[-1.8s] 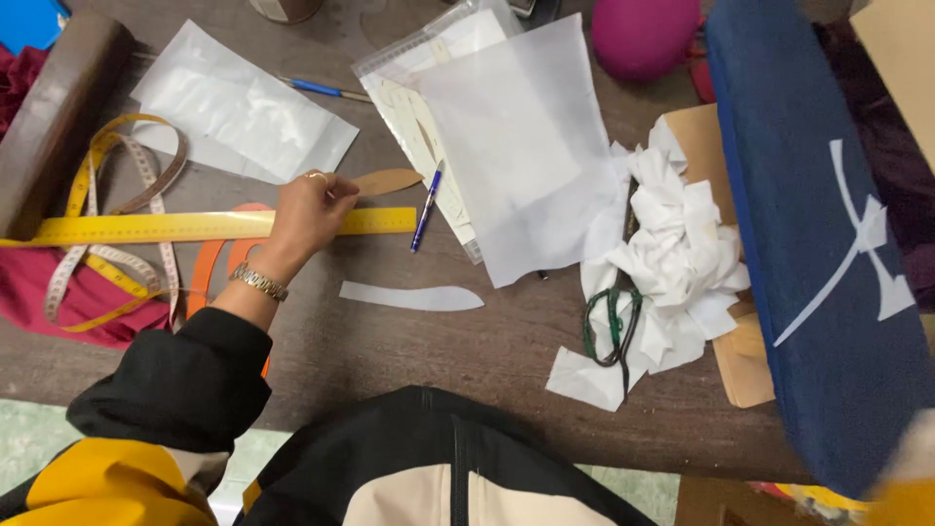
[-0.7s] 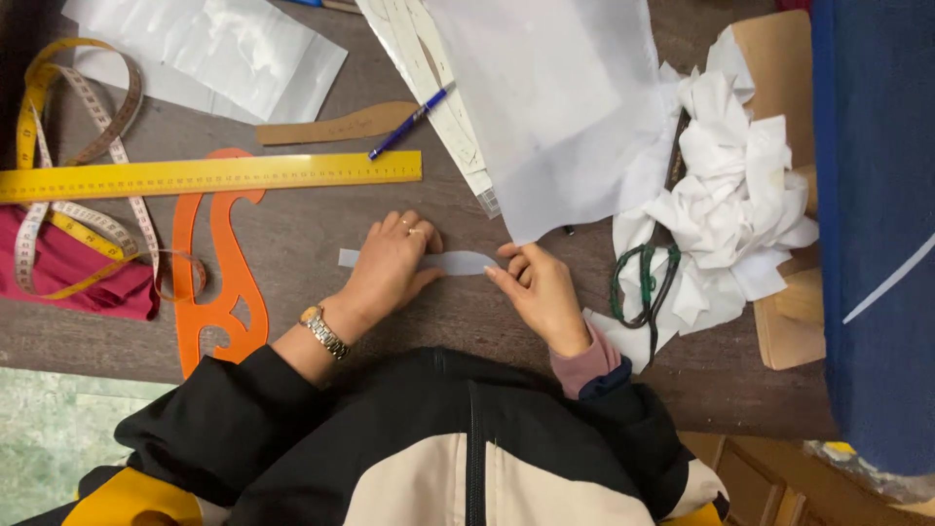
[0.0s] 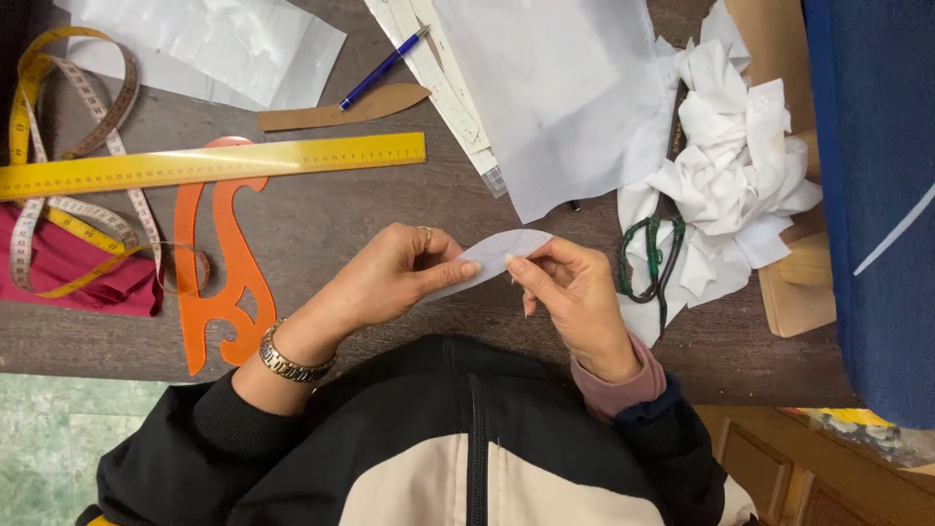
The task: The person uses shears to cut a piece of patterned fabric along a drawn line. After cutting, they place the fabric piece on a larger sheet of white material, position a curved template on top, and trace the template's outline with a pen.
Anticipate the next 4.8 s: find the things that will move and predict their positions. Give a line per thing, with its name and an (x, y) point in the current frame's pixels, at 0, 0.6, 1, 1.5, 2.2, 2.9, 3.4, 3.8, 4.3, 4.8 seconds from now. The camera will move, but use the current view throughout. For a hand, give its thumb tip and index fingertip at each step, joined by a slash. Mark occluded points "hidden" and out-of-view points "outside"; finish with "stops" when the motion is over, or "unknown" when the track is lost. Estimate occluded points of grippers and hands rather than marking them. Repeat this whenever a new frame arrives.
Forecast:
curved white fabric strip: (479, 262) (489, 249) (473, 237) (440, 260) (388, 235) (330, 230) stops
large translucent white sheet: (555, 80) (555, 80) (555, 80) (555, 80) outside outside outside (522, 14) (514, 98) (532, 130)
left hand: (473, 274)/(467, 280) (475, 263)/(472, 258) (465, 250)/(457, 259) (437, 262)/(444, 250) (378, 244)/(373, 224) (406, 54)/(412, 57) (416, 126)/(435, 108) (427, 224)/(408, 198) (322, 130)/(329, 104) (377, 184)/(381, 170)
right hand: (511, 263)/(510, 263) (512, 255)/(511, 251) (520, 284)/(516, 282) (583, 207)/(577, 210) (580, 129)/(580, 154) (564, 191)/(558, 178) (523, 233)/(515, 198) (621, 155)/(606, 152) (650, 149)/(642, 149) (594, 165)/(592, 156)

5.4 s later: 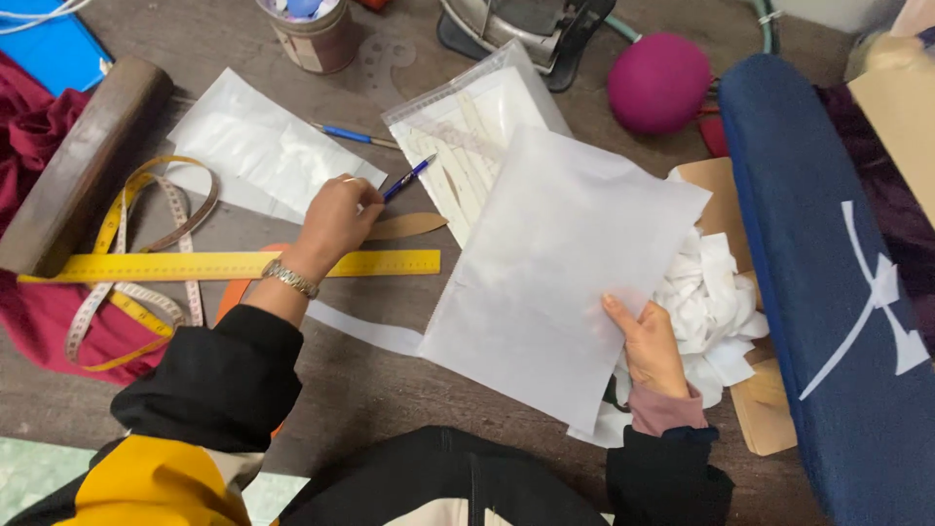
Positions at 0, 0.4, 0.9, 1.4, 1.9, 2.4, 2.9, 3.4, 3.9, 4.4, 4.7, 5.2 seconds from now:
brown curved cardboard template: (392, 228) (391, 229) (462, 223) (503, 277) (494, 319) (484, 335) (473, 342) (479, 326) (477, 330) (488, 330) (498, 333) (501, 328)
curved white fabric strip: (365, 332) (365, 332) (365, 332) (365, 332) (365, 332) (365, 332) (365, 332) (378, 350) (347, 263) (335, 234) stops
large translucent white sheet: (558, 275) (548, 294) (524, 317) (501, 369) (477, 407) (466, 425) stops
left hand: (378, 212)/(376, 207) (378, 245)/(376, 222) (440, 219)/(441, 210) (490, 295)/(506, 292) (479, 319)/(482, 310) (475, 333)/(474, 327) (469, 308)/(467, 305) (372, 360)/(373, 329) (336, 263)/(335, 250) (478, 378)/(482, 337) (482, 377)/(493, 340) (484, 376)/(497, 337)
right hand: (600, 298)/(600, 296) (599, 302)/(598, 302) (579, 322)/(579, 324) (554, 369)/(550, 374) (531, 402)/(527, 407) (548, 389)/(560, 378) (509, 358)/(511, 351) (526, 344)/(522, 339) (524, 342)/(521, 344) (533, 344)/(530, 340) (546, 342)/(565, 330) (536, 360)/(542, 340)

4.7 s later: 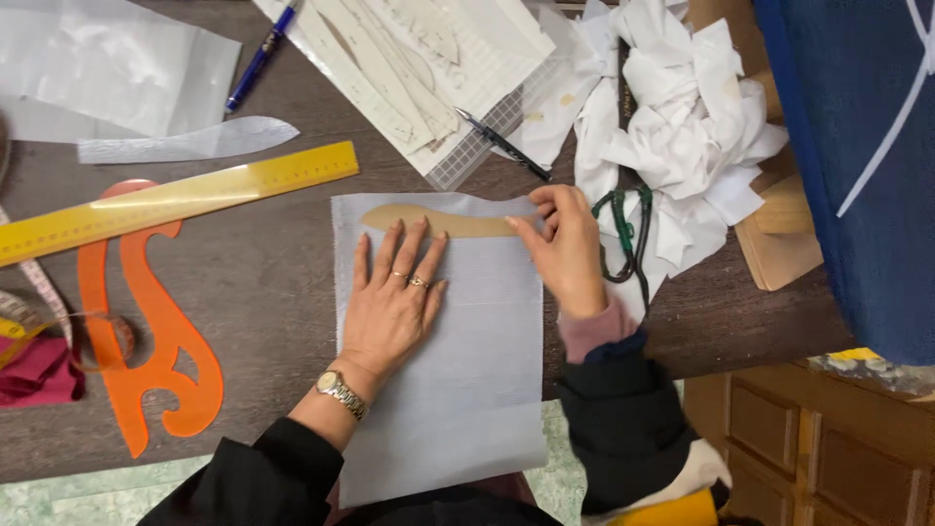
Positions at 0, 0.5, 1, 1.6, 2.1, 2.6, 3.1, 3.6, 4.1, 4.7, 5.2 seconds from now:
right hand: (514, 222)/(534, 201) (504, 247)/(507, 219) (496, 248)/(498, 224) (503, 248)/(508, 224) stops

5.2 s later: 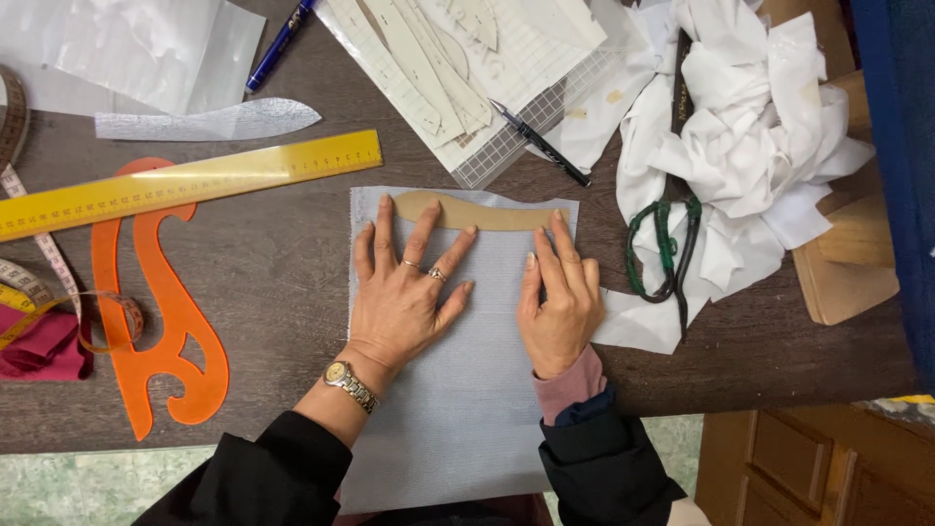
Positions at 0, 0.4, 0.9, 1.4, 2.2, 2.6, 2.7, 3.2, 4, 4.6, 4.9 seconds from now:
black pen: (541, 143) (541, 143) (541, 143) (541, 143) (541, 143) (541, 143) (541, 143) (541, 143) (541, 143) (505, 118) (530, 118)
left hand: (470, 284)/(478, 232) (473, 283)/(478, 232) (473, 282)/(481, 232) (473, 283)/(481, 231) (474, 281)/(481, 229) (473, 281)/(478, 227) (474, 279)/(478, 226) (511, 288)/(494, 220) (501, 299)/(498, 232) stops
right hand: (534, 255)/(536, 231) (536, 254)/(539, 231) (541, 254)/(540, 229) (537, 253)/(538, 228) (540, 251)/(540, 228) (544, 251)/(541, 228) (545, 250)/(541, 228) (541, 252)/(536, 229) (488, 182)/(473, 171) (494, 158)/(502, 159) (510, 124)/(527, 102)

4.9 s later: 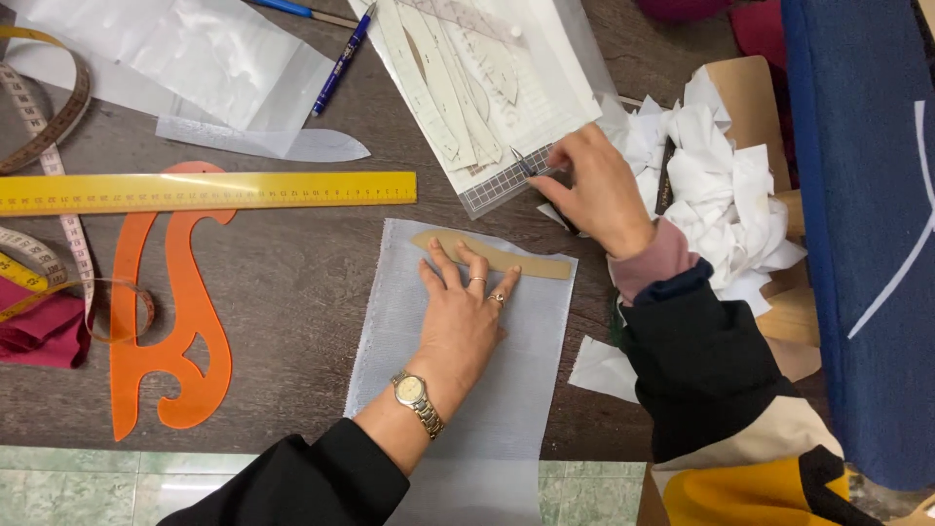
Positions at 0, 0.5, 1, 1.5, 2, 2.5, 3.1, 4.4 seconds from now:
brown curved cardboard template: (492, 256) (493, 258) (481, 254) (453, 249) (451, 249) (450, 249) (452, 250) (457, 248)
black pen: (544, 184) (581, 157) (487, 182) (453, 192) (450, 195) (453, 191) (451, 193) (478, 201)
left hand: (502, 335)/(511, 273) (497, 309)/(516, 267) (487, 302)/(514, 274) stops
right hand: (531, 187)/(549, 172) (568, 146)/(577, 115) (457, 189)/(445, 186) (423, 213)/(416, 206) (425, 214)/(415, 206) (427, 211)/(419, 203) (423, 213)/(413, 205) (449, 216)/(442, 209)

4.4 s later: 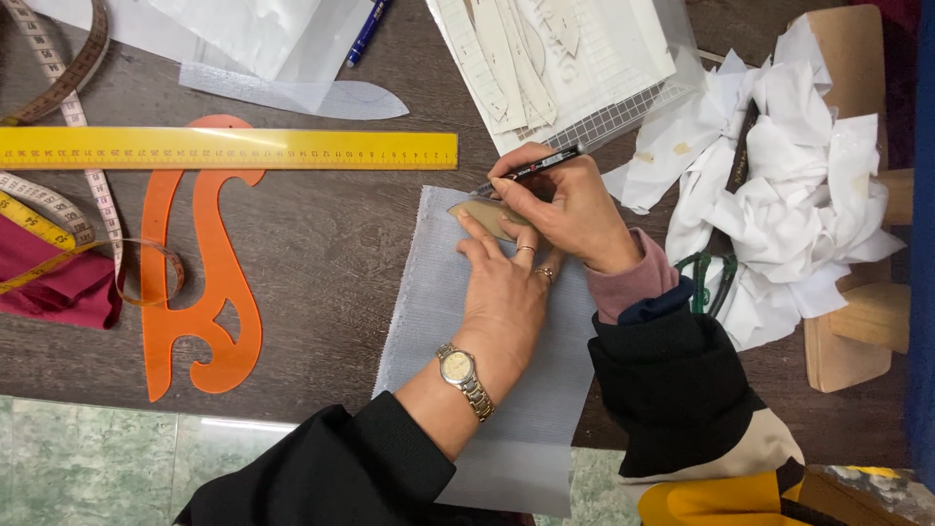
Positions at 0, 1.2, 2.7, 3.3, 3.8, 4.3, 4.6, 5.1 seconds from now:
brown curved cardboard template: (500, 221) (497, 223) (509, 223) (530, 227) (536, 231) stops
black pen: (527, 169) (519, 176) (563, 194) (604, 214) (640, 228) (594, 206) (598, 208) (669, 233)
left hand: (530, 275)/(558, 252) (530, 279)/(554, 256) (532, 278)/(555, 252) (539, 309)/(561, 249) (538, 321)/(561, 250) stops
right hand: (496, 187)/(489, 178) (488, 189)/(479, 180) (532, 201)/(528, 193) (571, 215)/(570, 203) (604, 232)/(605, 222) (562, 208)/(560, 197) (565, 211)/(563, 199) (637, 231)/(635, 224)

